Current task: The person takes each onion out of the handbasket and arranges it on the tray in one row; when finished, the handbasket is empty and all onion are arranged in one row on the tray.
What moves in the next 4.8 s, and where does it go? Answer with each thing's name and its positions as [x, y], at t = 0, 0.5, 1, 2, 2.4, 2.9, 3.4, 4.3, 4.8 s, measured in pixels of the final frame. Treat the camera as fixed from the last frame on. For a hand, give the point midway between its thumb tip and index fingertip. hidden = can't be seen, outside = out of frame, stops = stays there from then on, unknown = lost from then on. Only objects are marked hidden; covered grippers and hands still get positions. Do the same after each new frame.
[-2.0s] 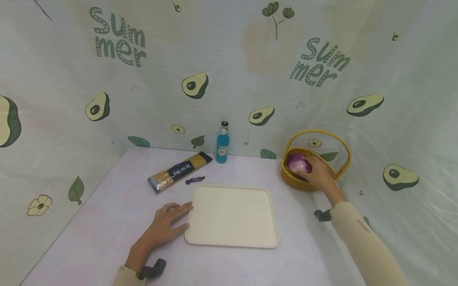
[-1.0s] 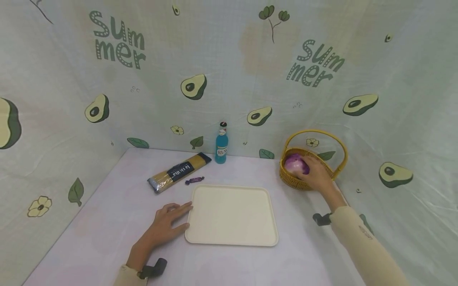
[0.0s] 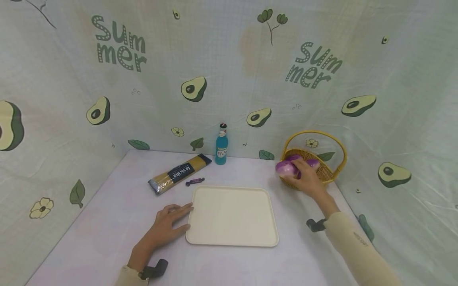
pale purple and white onion: [286, 169] [282, 171] [278, 173] [266, 178] [262, 179] [258, 180] [254, 181] [243, 184] [238, 185]
right hand: [292, 170] [287, 173] [283, 175] [270, 180] [266, 181] [262, 183] [257, 184] [247, 186] [241, 187]

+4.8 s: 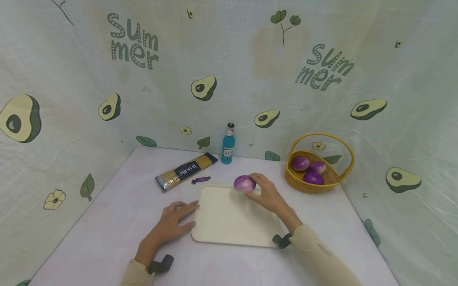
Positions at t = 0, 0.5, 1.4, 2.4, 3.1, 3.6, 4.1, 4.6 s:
pale purple and white onion: [245, 184] [240, 185] [231, 186] [224, 187] [218, 188] [216, 187] [214, 187] [212, 186]
right hand: [248, 187] [243, 188] [233, 188] [226, 189] [220, 189] [218, 188] [216, 189] [214, 188]

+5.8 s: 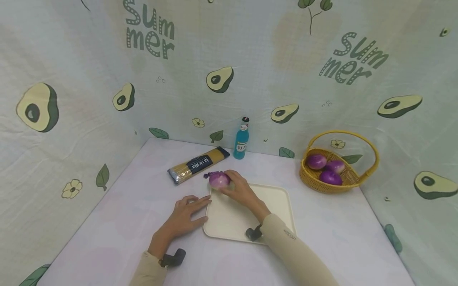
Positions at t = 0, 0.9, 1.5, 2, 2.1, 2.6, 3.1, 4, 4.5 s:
right hand: [222, 182] [242, 180] [260, 181] [273, 180] [276, 180] [289, 178] [298, 177] [308, 177] [314, 175]

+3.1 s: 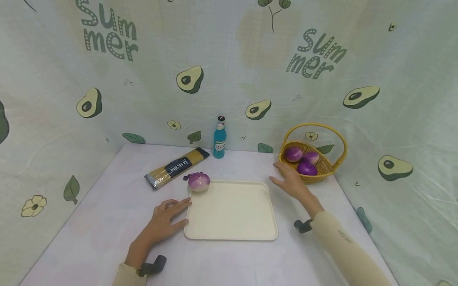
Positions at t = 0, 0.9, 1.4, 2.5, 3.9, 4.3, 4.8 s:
right hand: [274, 172] [284, 170] [289, 168] [301, 166] [309, 165] stops

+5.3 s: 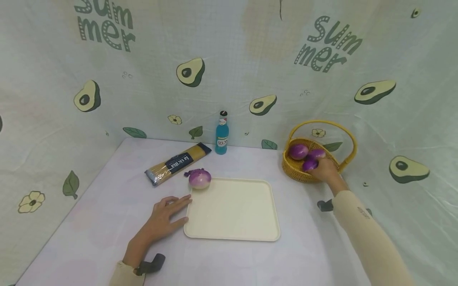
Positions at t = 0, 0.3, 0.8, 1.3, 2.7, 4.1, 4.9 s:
dark purple onion: [311, 165] [312, 164] [314, 161] [313, 161] [295, 165] [279, 170] [271, 173]
right hand: [316, 165] [315, 164] [317, 162] [316, 161] [297, 165] [282, 170] [273, 174]

